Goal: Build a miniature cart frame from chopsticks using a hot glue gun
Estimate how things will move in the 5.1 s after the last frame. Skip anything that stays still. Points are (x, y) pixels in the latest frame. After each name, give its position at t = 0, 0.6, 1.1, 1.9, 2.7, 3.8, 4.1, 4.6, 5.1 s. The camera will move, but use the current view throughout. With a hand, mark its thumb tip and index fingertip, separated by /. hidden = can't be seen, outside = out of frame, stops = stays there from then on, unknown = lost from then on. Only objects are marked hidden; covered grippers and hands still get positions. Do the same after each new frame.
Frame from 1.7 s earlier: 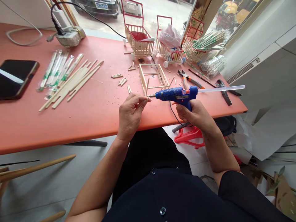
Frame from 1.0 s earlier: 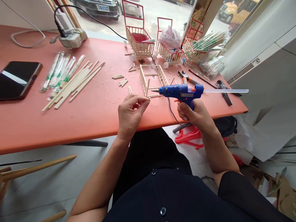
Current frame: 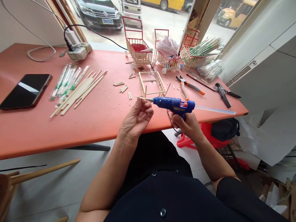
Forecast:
blue hot glue gun: (175, 105) (171, 105) (171, 105) (170, 105) stops
right hand: (171, 114)/(177, 124) (167, 114)/(177, 121) (166, 114)/(176, 122) stops

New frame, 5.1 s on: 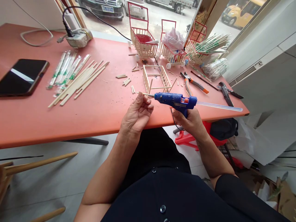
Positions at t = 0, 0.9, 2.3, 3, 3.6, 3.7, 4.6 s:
blue hot glue gun: (177, 101) (177, 101) (204, 87) (196, 87) (201, 89) stops
short chopstick piece: (142, 93) (142, 93) (145, 96) (153, 99) (158, 106) (161, 107) (165, 115)
left hand: (147, 87)/(142, 96) (145, 87)/(142, 96) (150, 96)/(144, 99) (159, 98)/(150, 100) (166, 105)/(160, 107) (166, 108)/(161, 110) (171, 119)/(163, 120)
right hand: (172, 111)/(179, 119) (171, 110)/(179, 119) (199, 92)/(205, 90) (195, 92)/(201, 90) (168, 104)/(166, 106) (164, 107)/(163, 109) (165, 118)/(165, 118)

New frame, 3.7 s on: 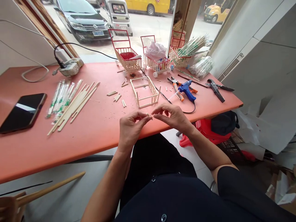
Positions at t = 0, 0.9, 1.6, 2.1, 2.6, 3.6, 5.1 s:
short chopstick piece: (149, 115) (155, 122) (161, 113) (158, 100) (161, 87) (151, 87) hidden
left hand: (153, 115)/(150, 117) (160, 124)/(153, 127) (139, 104)/(138, 96) (142, 98)/(138, 102) (141, 87)/(135, 90) (141, 87)/(137, 91) (135, 87)/(131, 91)
right hand: (150, 115)/(151, 116) (155, 125)/(156, 125) (160, 114)/(162, 116) (158, 100)/(159, 102) (161, 86)/(163, 89) (153, 89)/(154, 90) (164, 81)/(166, 89)

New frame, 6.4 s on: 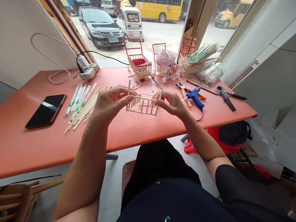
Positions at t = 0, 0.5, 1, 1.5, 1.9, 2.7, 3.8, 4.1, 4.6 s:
left hand: (138, 95)/(134, 96) (134, 107)/(135, 106) (139, 108)/(141, 110) (137, 109)/(141, 112) (138, 109)/(141, 112) (140, 108)/(142, 112) (139, 108)/(142, 112) (138, 108)/(142, 113) (133, 107)/(137, 107)
right hand: (154, 102)/(154, 105) (149, 105)/(153, 106) (146, 107)/(152, 108) (148, 105)/(152, 109) (148, 105)/(152, 109) (140, 105)/(146, 109) (143, 105)/(145, 109) (143, 105)/(145, 110) (143, 103)/(146, 107)

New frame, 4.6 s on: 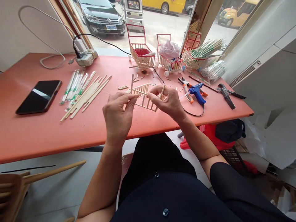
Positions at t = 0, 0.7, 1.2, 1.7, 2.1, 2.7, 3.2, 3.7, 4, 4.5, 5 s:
unfinished chopstick cart frame: (146, 96) (149, 96) (154, 97) (151, 95) (156, 91) (161, 91) stops
left hand: (137, 98)/(141, 98) (130, 101)/(127, 102) (145, 89)/(146, 80) (143, 94)/(144, 90) (149, 90)/(148, 93) (153, 91)/(153, 96) (154, 91)/(156, 92) (154, 92)/(155, 95) (155, 93)/(157, 94) (154, 92)/(155, 96) (151, 91)/(153, 95)
right hand: (148, 94)/(150, 99) (151, 90)/(155, 98) (155, 92)/(160, 99) (149, 89)/(154, 95) (181, 68)/(173, 76) (161, 95)/(158, 96) (159, 94)/(158, 98) (158, 94)/(158, 98) (159, 96)/(159, 101) (159, 97)/(158, 102) (159, 96)/(155, 101)

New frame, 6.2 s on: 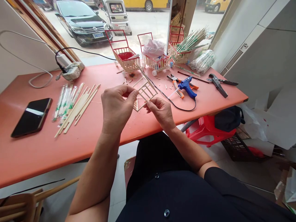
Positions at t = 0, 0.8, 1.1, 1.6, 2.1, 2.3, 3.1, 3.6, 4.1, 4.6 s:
short chopstick piece: hidden hidden hidden hidden hidden hidden (123, 104) (122, 106) (121, 107) (145, 117)
left hand: (135, 91)/(138, 95) (137, 92)/(140, 96) (139, 93)/(140, 96) (140, 93)/(142, 96) (144, 97)/(148, 101) (145, 100)/(151, 101) (119, 104)/(125, 104) (120, 105)/(122, 108) (126, 109)/(123, 108) (151, 118)/(141, 119)
right hand: (143, 100)/(146, 106) (146, 100)/(146, 105) (145, 100)/(145, 105) (146, 100)/(146, 105) (150, 112)/(150, 114) (152, 112)/(151, 115) (153, 109)/(153, 114) (154, 109)/(153, 114) (151, 111)/(151, 115) (143, 117)/(146, 119)

